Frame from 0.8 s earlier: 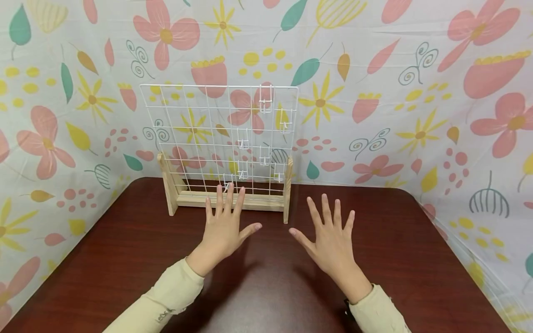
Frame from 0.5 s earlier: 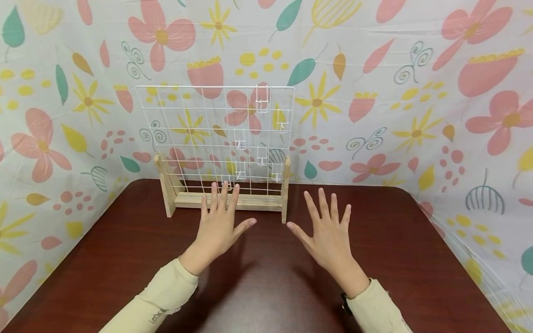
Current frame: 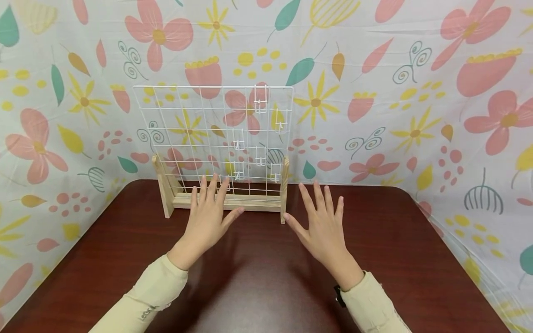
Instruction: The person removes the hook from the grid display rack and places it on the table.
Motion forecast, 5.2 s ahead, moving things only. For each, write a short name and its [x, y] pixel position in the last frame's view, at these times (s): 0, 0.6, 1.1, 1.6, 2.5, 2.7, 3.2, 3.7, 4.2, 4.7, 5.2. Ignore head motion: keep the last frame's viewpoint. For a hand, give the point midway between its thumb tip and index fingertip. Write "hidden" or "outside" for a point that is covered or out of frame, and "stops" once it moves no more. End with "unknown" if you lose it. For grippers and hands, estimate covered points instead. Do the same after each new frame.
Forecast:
left hand: [244, 193] [208, 173] [177, 159] [159, 150] [165, 151] stops
right hand: [300, 200] [298, 192] [297, 182] [298, 175] [295, 168] [294, 163] [293, 151] [295, 134] [289, 125] stops

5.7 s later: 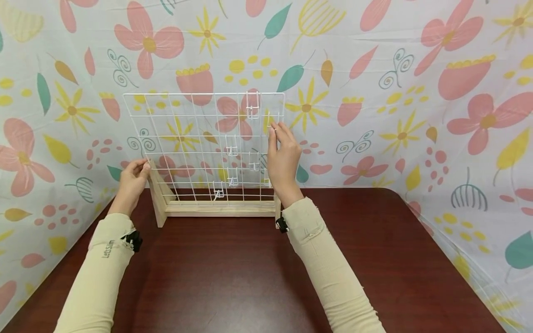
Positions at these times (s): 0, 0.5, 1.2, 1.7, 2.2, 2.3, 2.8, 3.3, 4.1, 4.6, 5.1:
white wire hook: [273, 121] [274, 119] [279, 119] [287, 125] [290, 132] [290, 134] [290, 141] [292, 150] [289, 165] [288, 175] [288, 186]
right hand: [280, 125] [282, 123] [287, 123] [294, 130] [299, 137] [299, 139] [300, 148] [304, 159] [302, 176] [301, 186] [300, 197]

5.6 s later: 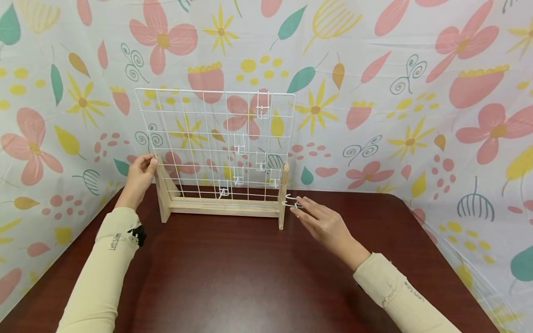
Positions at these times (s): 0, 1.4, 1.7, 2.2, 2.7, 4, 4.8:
white wire hook: [292, 202] [293, 228] [292, 231] [290, 234] [291, 235] [292, 240] [293, 240]
right hand: [303, 212] [305, 237] [304, 241] [302, 244] [300, 247] [300, 252] [303, 245]

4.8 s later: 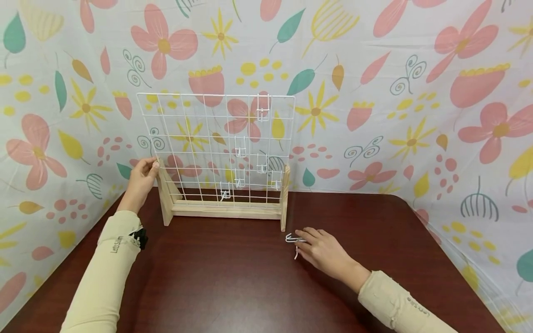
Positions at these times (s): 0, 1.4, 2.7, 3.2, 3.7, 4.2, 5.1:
right hand: [305, 247] [289, 197] [284, 187] [283, 185] [282, 184] [282, 181] [286, 181]

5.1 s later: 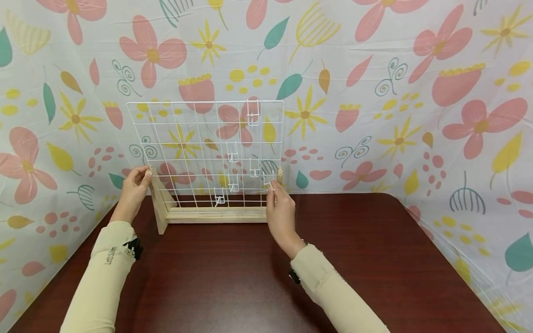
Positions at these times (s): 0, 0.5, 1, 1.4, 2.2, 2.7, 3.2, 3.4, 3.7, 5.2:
white wire hook: [271, 179] [275, 184] [276, 190] [271, 195] [265, 208] [262, 220] [262, 232] [262, 235] [263, 236] [264, 242]
right hand: [279, 184] [284, 188] [288, 196] [282, 202] [276, 219] [275, 229] [273, 238] [273, 241] [274, 243] [270, 255]

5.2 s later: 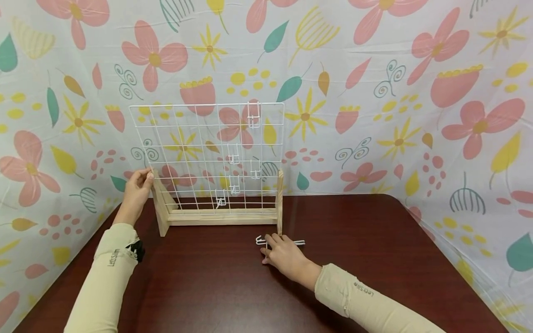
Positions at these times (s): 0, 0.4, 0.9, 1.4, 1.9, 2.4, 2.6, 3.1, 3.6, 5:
right hand: [271, 256] [271, 256] [272, 252] [273, 244] [274, 225] [273, 201] [271, 196] [268, 183] [265, 176] [259, 171]

